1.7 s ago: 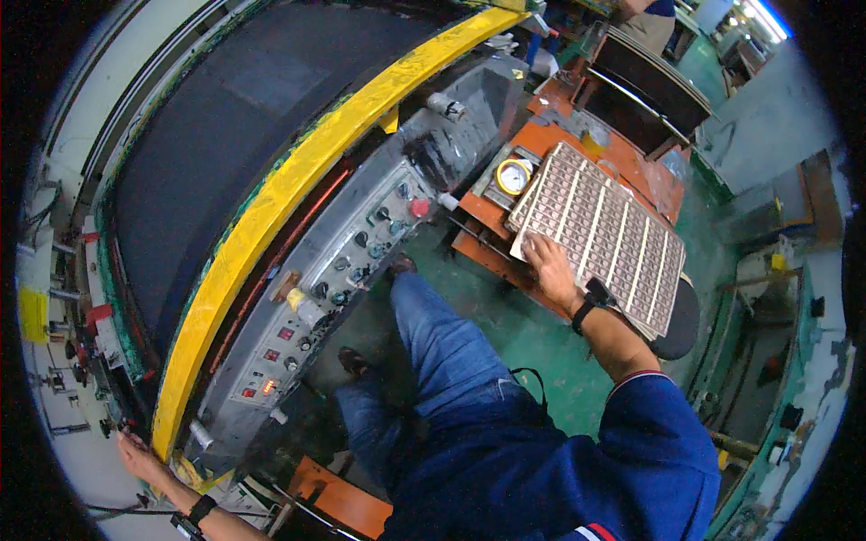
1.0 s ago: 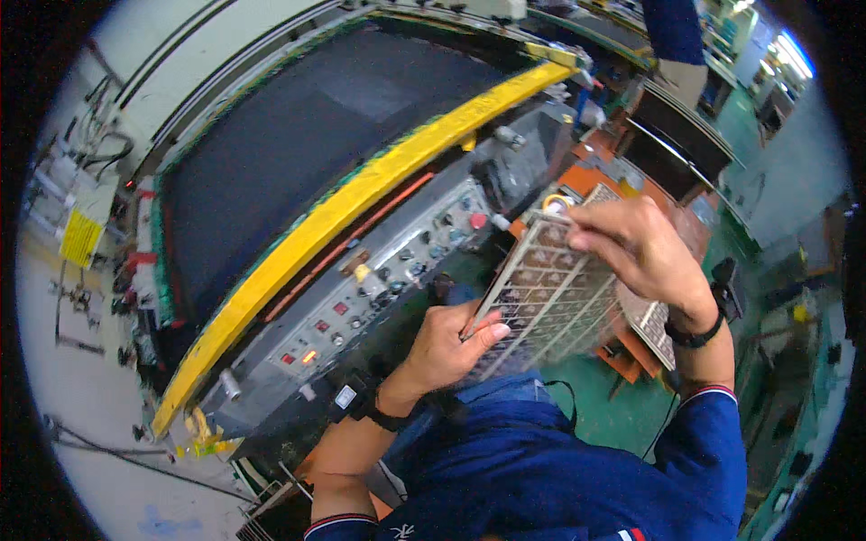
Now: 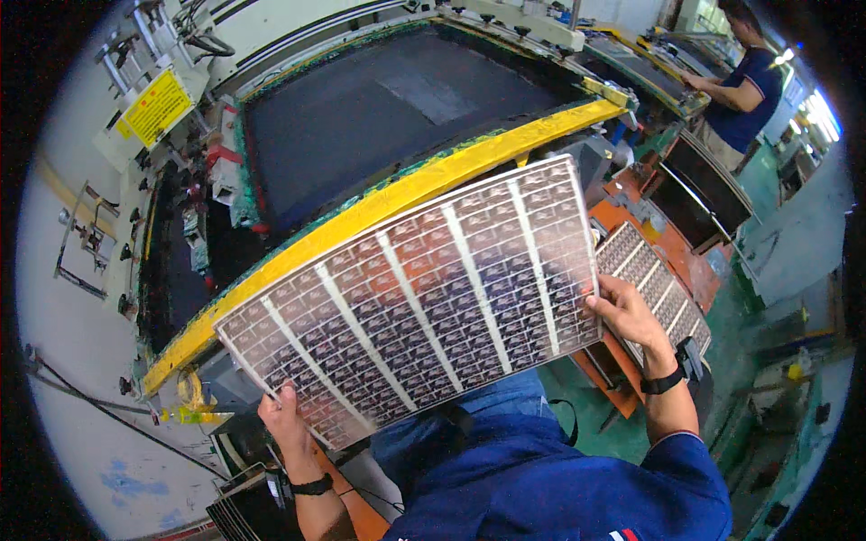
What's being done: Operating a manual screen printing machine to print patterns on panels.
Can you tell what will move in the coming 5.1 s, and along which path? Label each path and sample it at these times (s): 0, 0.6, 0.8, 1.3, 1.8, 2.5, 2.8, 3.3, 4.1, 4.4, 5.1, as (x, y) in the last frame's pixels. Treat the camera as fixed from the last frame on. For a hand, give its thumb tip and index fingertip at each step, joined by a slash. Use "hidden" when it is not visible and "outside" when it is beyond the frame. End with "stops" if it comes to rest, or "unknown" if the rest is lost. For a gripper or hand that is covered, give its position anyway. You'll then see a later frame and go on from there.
copper circuit panel: (422, 304) (411, 312) (423, 306) (415, 310) (399, 318) (402, 318) (402, 321) (402, 323) (399, 276) (554, 125) (575, 106)
left hand: (287, 386)/(286, 381) (263, 405)/(266, 406) (260, 406)/(263, 407) (262, 406)/(264, 408) (269, 412)/(268, 409) (274, 414)/(274, 413) (273, 414)/(275, 417) (274, 417)/(275, 415) (247, 347)/(252, 339) (184, 287)/(190, 282) (210, 230)/(213, 229)
right hand: (592, 298)/(586, 292) (569, 298)/(568, 298) (573, 293)/(563, 291) (571, 296)/(562, 291) (569, 294)/(559, 284) (567, 293)/(564, 292) (568, 295)/(559, 289) (569, 291)/(560, 285) (605, 237)/(595, 231) (705, 180)/(694, 173) (694, 157)/(695, 146)

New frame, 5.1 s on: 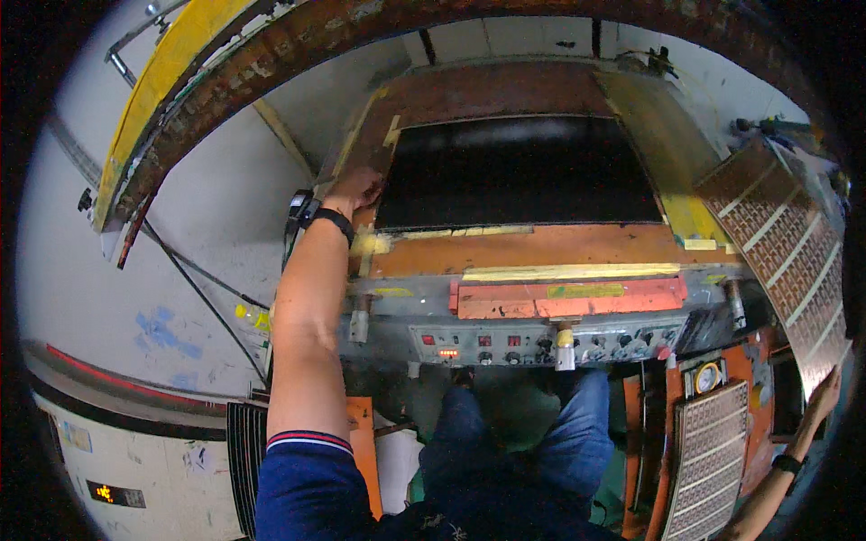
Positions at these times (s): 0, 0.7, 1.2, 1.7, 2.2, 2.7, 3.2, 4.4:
copper circuit panel: (785, 243) (757, 228) (519, 149) (526, 158) (519, 164) (521, 159) (527, 169) (529, 169)
glossy black coated panel: (514, 172) (370, 225) (244, 308) stops
left hand: (378, 174)/(382, 174) (241, 297)/(244, 286) (178, 407)/(179, 401) stops

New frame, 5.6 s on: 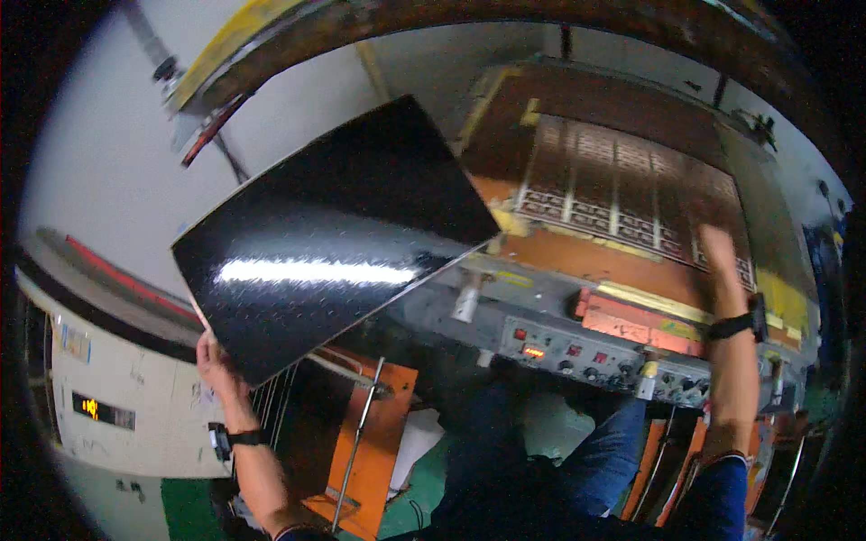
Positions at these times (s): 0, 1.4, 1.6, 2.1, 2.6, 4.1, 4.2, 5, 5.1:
glossy black coated panel: (332, 237) (263, 397) (261, 448) (264, 439) (281, 435) (309, 420) (309, 420) hidden hidden
left hand: (211, 336)/(214, 330) (182, 501)/(166, 455) (179, 505)/(153, 476) (246, 533)/(219, 520) (282, 519)/(261, 514) (223, 367)/(206, 352) (226, 351)/(209, 334) (402, 183)/(416, 189) (403, 184)/(416, 191)
right hand: (696, 215)/(697, 203) (467, 265)/(427, 286) (429, 307)/(400, 343) (314, 336)/(312, 328) (322, 363)/(300, 346) (591, 337)/(589, 320) (641, 335)/(641, 320) (790, 322)/(783, 344) (789, 322)/(782, 344)

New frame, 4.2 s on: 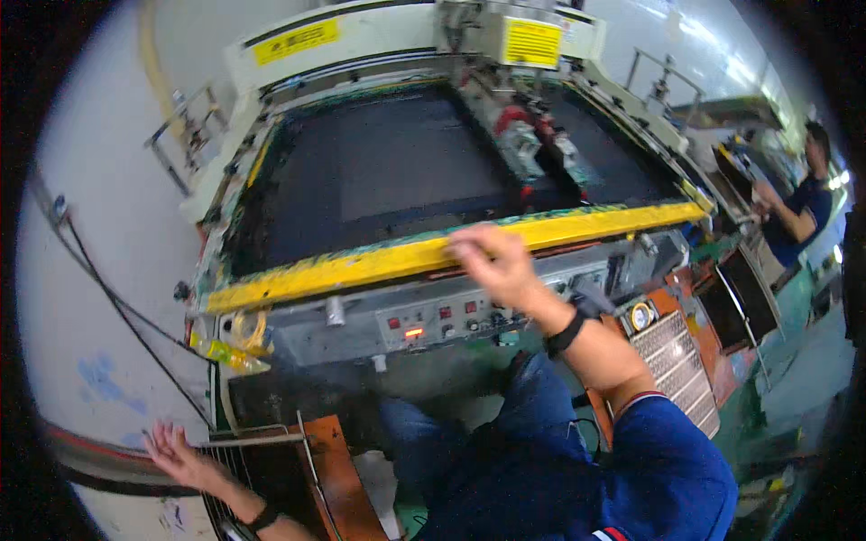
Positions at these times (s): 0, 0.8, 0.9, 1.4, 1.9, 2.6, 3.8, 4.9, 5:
left hand: (169, 438)/(149, 432) (254, 234)/(266, 237) (255, 234)/(267, 238) (255, 235)/(267, 238) (255, 235)/(265, 239) (257, 238)/(270, 242) (253, 236)/(264, 238) stops
right hand: (462, 250)/(456, 241) (603, 188)/(609, 206) (602, 189)/(608, 207) (606, 191)/(613, 209) (608, 191)/(614, 210) (608, 192)/(616, 211) (609, 201)/(613, 217) stops

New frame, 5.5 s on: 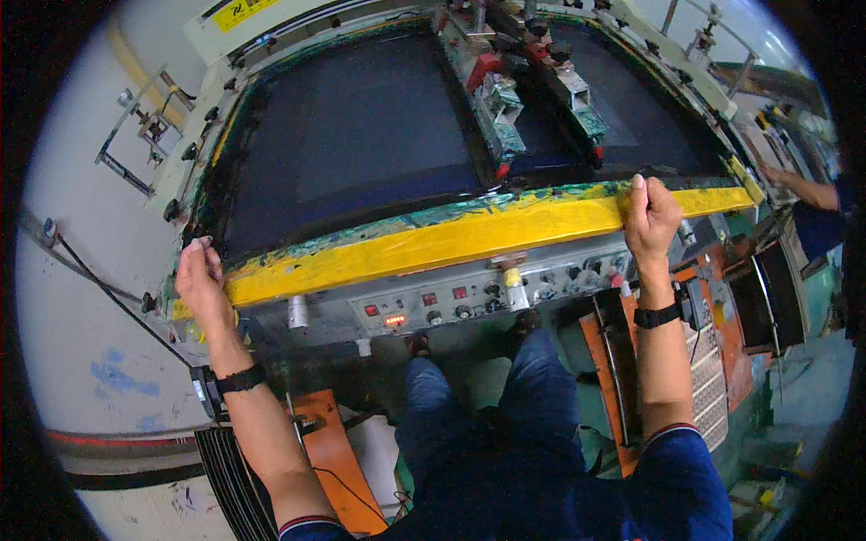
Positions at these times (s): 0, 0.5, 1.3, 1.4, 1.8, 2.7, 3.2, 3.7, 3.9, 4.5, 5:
copper circuit panel: hidden hidden hidden hidden hidden (432, 136) (432, 136) (409, 120) (399, 138) (462, 232) (471, 249)
left hand: (195, 241)/(207, 238) (193, 241)/(205, 239) (193, 242)/(206, 241) (194, 241)/(207, 239) (193, 242)/(205, 239) (283, 204)/(285, 197) (297, 166)/(299, 166) (270, 188)/(274, 183) (261, 223)/(261, 215) (261, 319)/(272, 305) (275, 395)/(261, 354)
right hand: (639, 176)/(644, 203) (636, 179)/(644, 205) (621, 221)/(623, 217) (621, 221)/(622, 217) (620, 220)/(620, 218) (662, 279)/(657, 266) (664, 275)/(662, 271) (617, 108)/(607, 101) (591, 85)/(578, 89) (719, 204)/(672, 192) (764, 310)/(727, 249)

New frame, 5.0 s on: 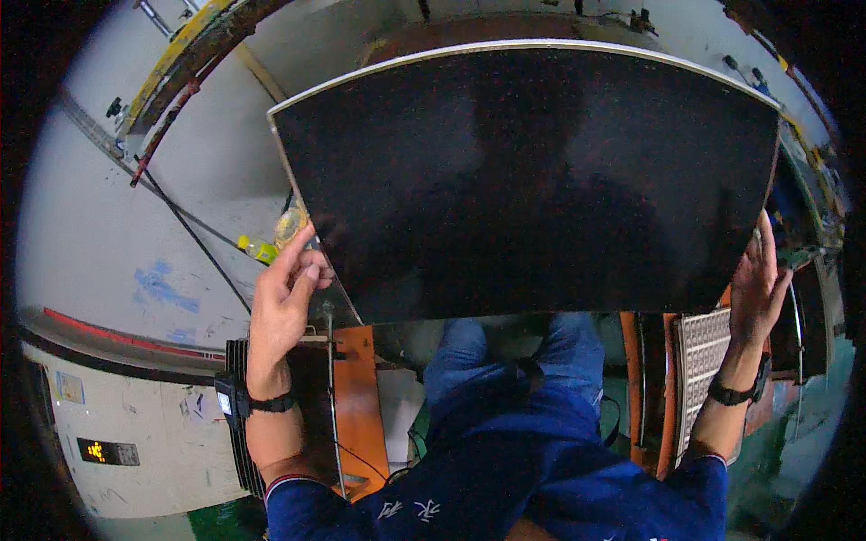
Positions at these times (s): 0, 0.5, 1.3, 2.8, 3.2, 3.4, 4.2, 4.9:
copper circuit panel: (528, 183) outside hidden (542, 177) (517, 200) (516, 204) (516, 203) (507, 110)

